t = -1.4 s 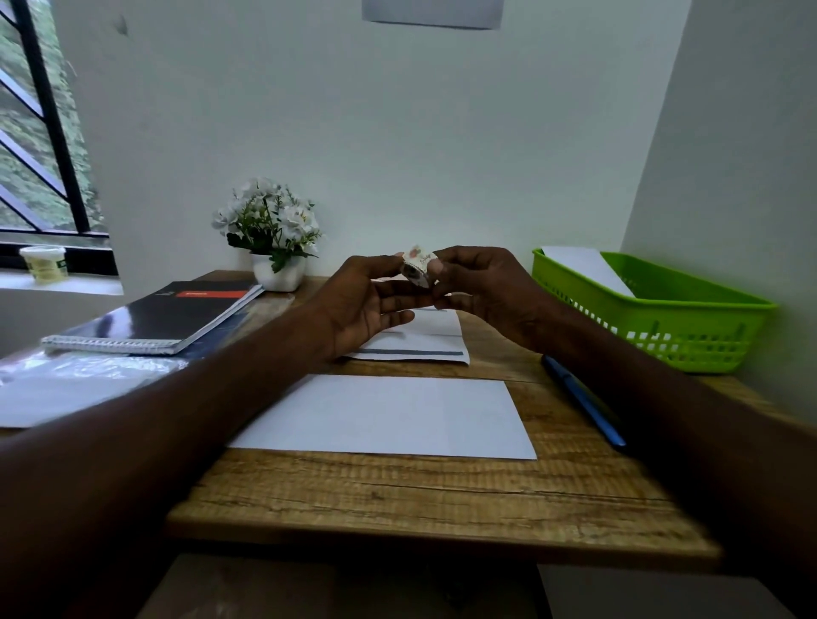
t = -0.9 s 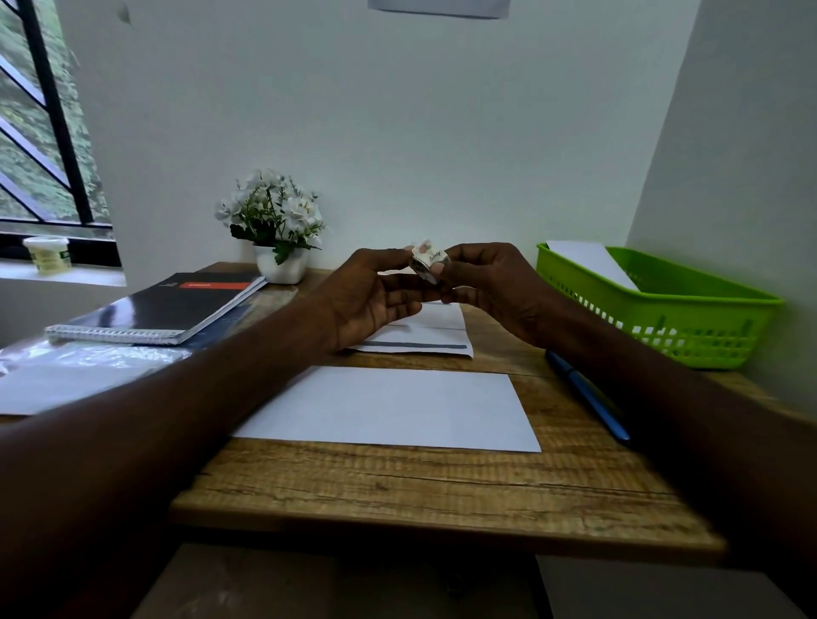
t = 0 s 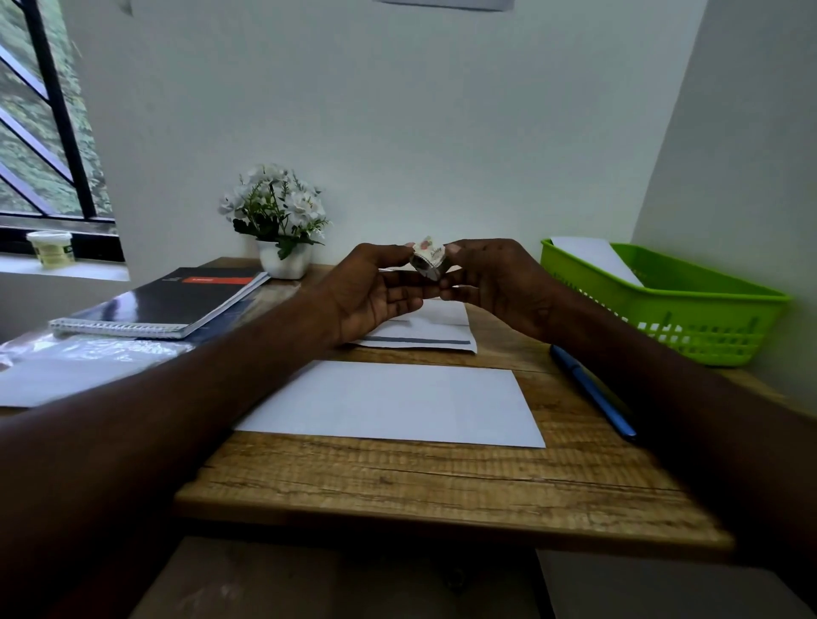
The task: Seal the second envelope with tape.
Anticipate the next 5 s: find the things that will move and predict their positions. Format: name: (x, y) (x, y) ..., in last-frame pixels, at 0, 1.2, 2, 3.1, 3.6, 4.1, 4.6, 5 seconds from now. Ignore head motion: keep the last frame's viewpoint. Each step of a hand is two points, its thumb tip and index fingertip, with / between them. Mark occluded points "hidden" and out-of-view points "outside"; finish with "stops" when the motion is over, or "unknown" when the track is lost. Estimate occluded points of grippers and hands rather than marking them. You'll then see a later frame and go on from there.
small roll of stamp tape: (429, 259) (433, 261) (480, 306) (484, 313) stops
small stamp sticker: hidden hidden (428, 269) (432, 267) (438, 253) (431, 261) (425, 277) (427, 275)
left hand: (415, 253)/(430, 261) (417, 255)/(428, 255) (426, 270)/(413, 261) (430, 252)/(421, 263) (411, 239)/(405, 253) (425, 239)/(432, 254) (424, 259)/(423, 269) (426, 256)/(425, 266)
right hand: (446, 254)/(429, 262) (441, 265)/(433, 270) (477, 307)/(495, 308) (438, 259)/(439, 265) (443, 260)/(442, 262) (436, 263)/(439, 268) (431, 269)/(433, 274) (430, 267)/(433, 273)

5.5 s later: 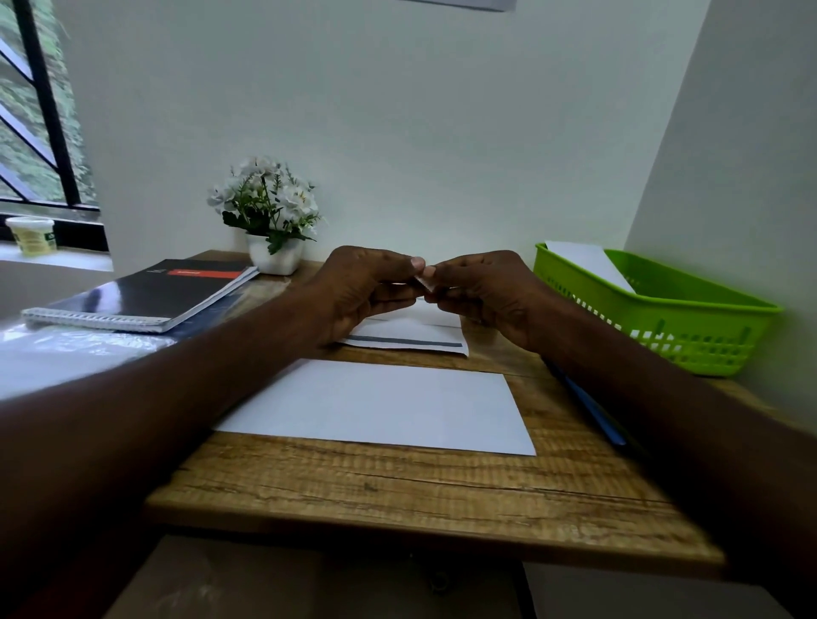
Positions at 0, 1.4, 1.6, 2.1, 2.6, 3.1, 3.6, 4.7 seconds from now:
small stamp sticker: (423, 281) (423, 271) (424, 273) (428, 280) (426, 280) (421, 267) (427, 265) (395, 262)
left hand: (418, 267)/(421, 270) (415, 260)/(415, 269) (416, 260)/(415, 267) (426, 262)/(425, 274) (427, 268)/(427, 274) (412, 263)/(418, 262) (415, 258)/(420, 264) (381, 253)/(385, 263)
right hand: (429, 276)/(429, 278) (461, 260)/(447, 265) (427, 257)/(428, 267) (427, 274)/(431, 276) (426, 279)/(427, 275) (427, 257)/(444, 262) (428, 271)/(432, 271) (440, 265)/(442, 267)

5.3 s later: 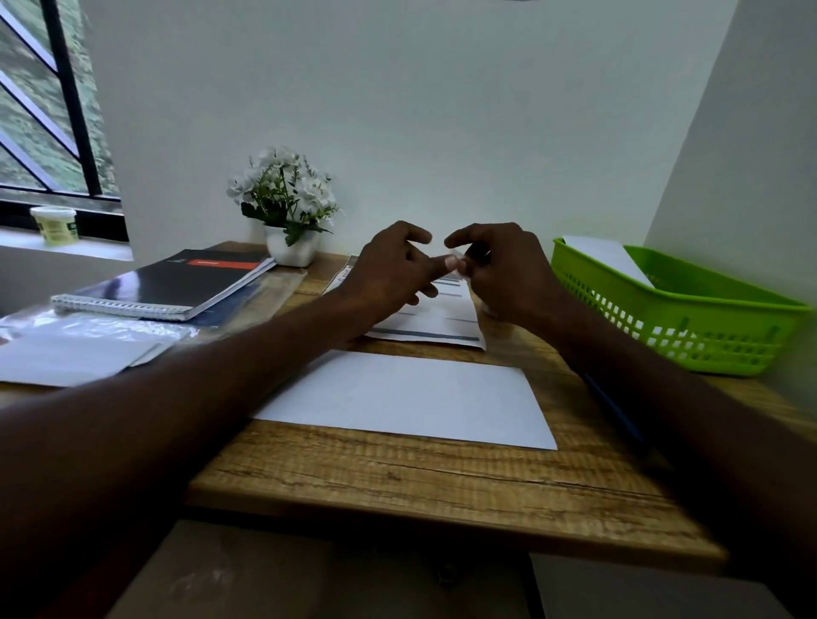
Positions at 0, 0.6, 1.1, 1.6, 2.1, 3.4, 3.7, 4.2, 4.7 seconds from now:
small stamp sticker: (458, 264) (478, 268) (532, 353) (516, 368) (507, 373) (512, 379) (513, 380) (510, 380) (507, 377)
left hand: (451, 256)/(432, 247) (462, 282)/(449, 286) (490, 365)/(507, 340) (488, 373)/(499, 352) (489, 372)/(498, 352) (487, 374)/(504, 347) (486, 375)/(507, 355) (486, 376)/(496, 359) (484, 378)/(488, 361)
right hand: (455, 262)/(446, 243) (477, 260)/(481, 259) (519, 351)/(533, 349) (512, 372)/(513, 354) (502, 375)/(511, 363) (517, 370)/(522, 363) (525, 359)/(524, 364) (528, 368)/(525, 367) (508, 374)/(524, 370)

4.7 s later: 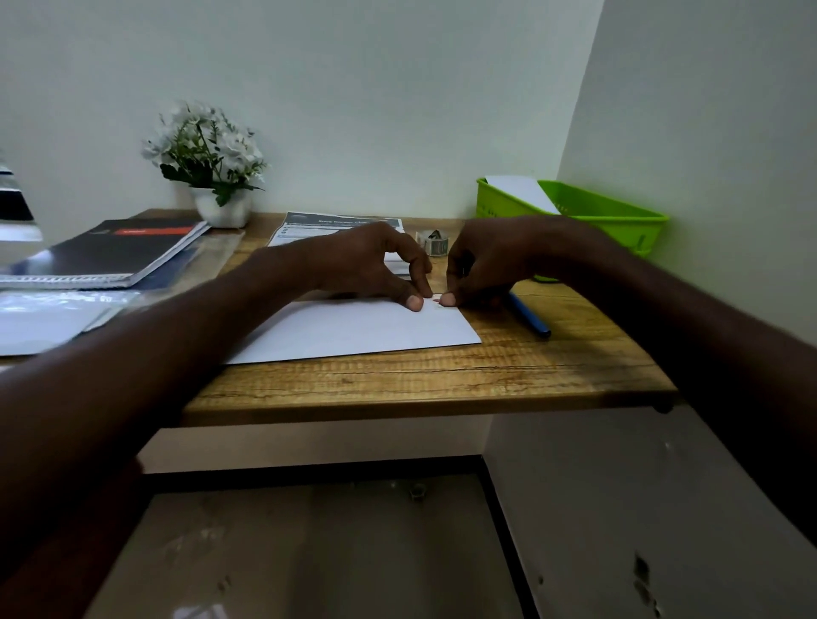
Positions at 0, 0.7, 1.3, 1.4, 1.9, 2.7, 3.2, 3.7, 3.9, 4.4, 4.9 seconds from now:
white envelope: (356, 327) (355, 326) (355, 326) (355, 326) (355, 326) (355, 326) (355, 326) (334, 328) (335, 328) (356, 290) (375, 166)
left hand: (419, 304)/(422, 290) (422, 305)/(422, 290) (425, 305)/(425, 290) (423, 305)/(425, 290) (424, 304)/(427, 289) (416, 306)/(412, 294) (422, 295)/(421, 288) (266, 253)/(261, 249) (268, 245)/(254, 255) (221, 203)/(200, 210) (231, 169)/(239, 173)
right hand: (440, 298)/(454, 294) (426, 292)/(461, 297) (462, 310)/(457, 300) (452, 295)/(455, 295) (452, 279)/(454, 282) (460, 310)/(458, 297) (443, 281)/(448, 273) (372, 317)/(390, 298) (365, 328)/(377, 294) (390, 260)/(388, 240) (447, 145)/(444, 139)

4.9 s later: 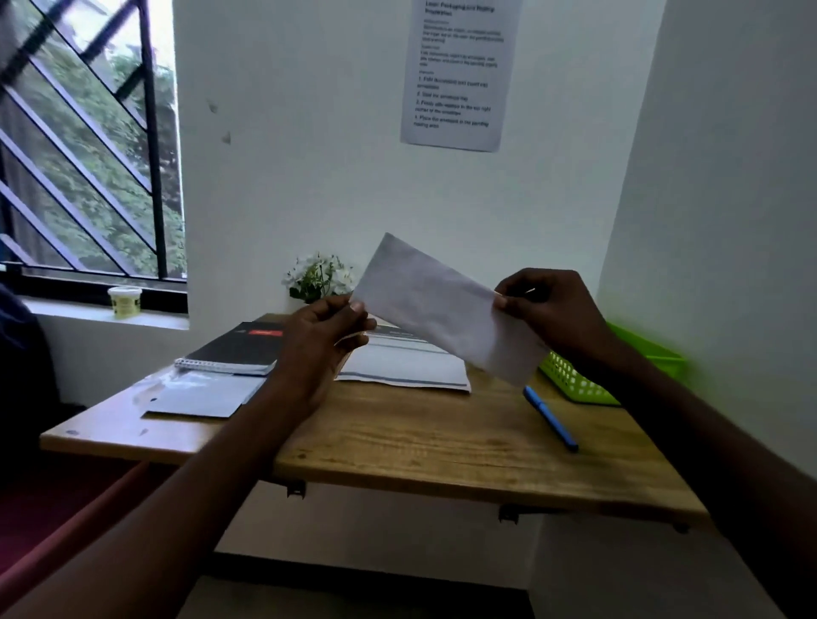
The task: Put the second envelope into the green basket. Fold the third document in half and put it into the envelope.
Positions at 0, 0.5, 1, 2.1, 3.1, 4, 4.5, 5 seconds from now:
white envelope: (449, 309) (565, 245) (590, 327) (557, 325) stops
printed document: (405, 361) (405, 361) (405, 361) (405, 361) (405, 361) (396, 349) (418, 318) (413, 337)
left hand: (360, 308)/(362, 309) (498, 216)/(495, 220) (540, 290)/(546, 292) (512, 291)/(505, 299) (392, 341)/(367, 343) (387, 320)/(370, 313) (390, 285)/(391, 283) (365, 289)/(369, 288)
right hand: (499, 301)/(498, 299) (612, 254)/(604, 246) (630, 342)/(632, 333) (561, 292)/(562, 296) (406, 353)/(416, 346) (406, 358)/(413, 356) (462, 283)/(489, 278) (460, 297)/(457, 298)

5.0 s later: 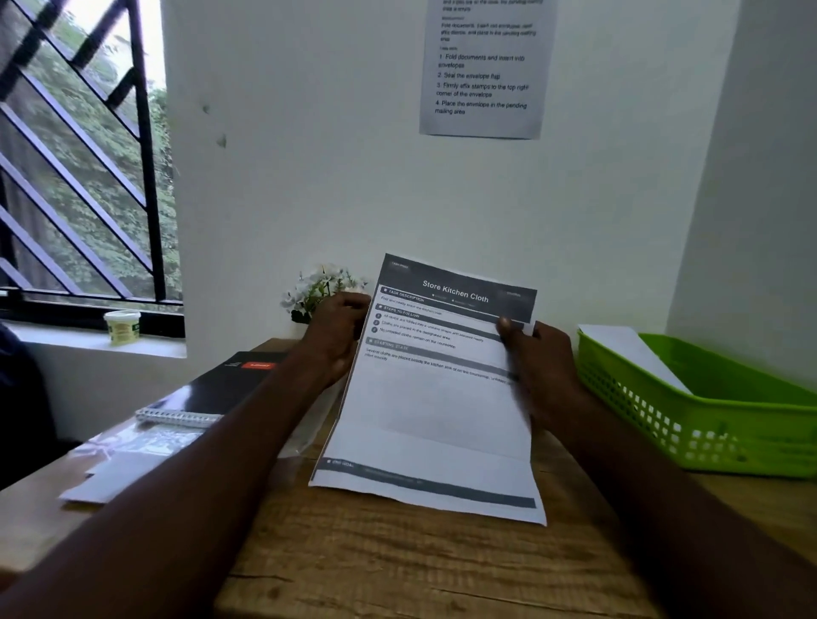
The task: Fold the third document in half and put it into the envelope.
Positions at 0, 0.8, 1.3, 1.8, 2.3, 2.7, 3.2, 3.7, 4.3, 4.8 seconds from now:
printed document: (439, 383) (426, 392) (440, 404) (457, 420) (429, 400) (437, 413) (443, 405) (423, 382) (439, 370) (431, 370)
left hand: (376, 313)/(381, 311) (367, 309)/(389, 307) (403, 331)/(403, 320) (434, 346)/(432, 339) (392, 331)/(393, 324) (407, 339)/(409, 336) (398, 301)/(397, 306) (392, 307)/(392, 303) (383, 308)/(385, 293) (384, 313)/(385, 303)
right hand: (499, 321)/(495, 323) (506, 344)/(490, 334) (506, 326)/(497, 317) (448, 344)/(445, 342) (496, 337)/(490, 336) (483, 316)/(483, 318) (465, 337)/(460, 339) (492, 313)/(491, 313) (491, 331)/(492, 328) (514, 341)/(500, 320)

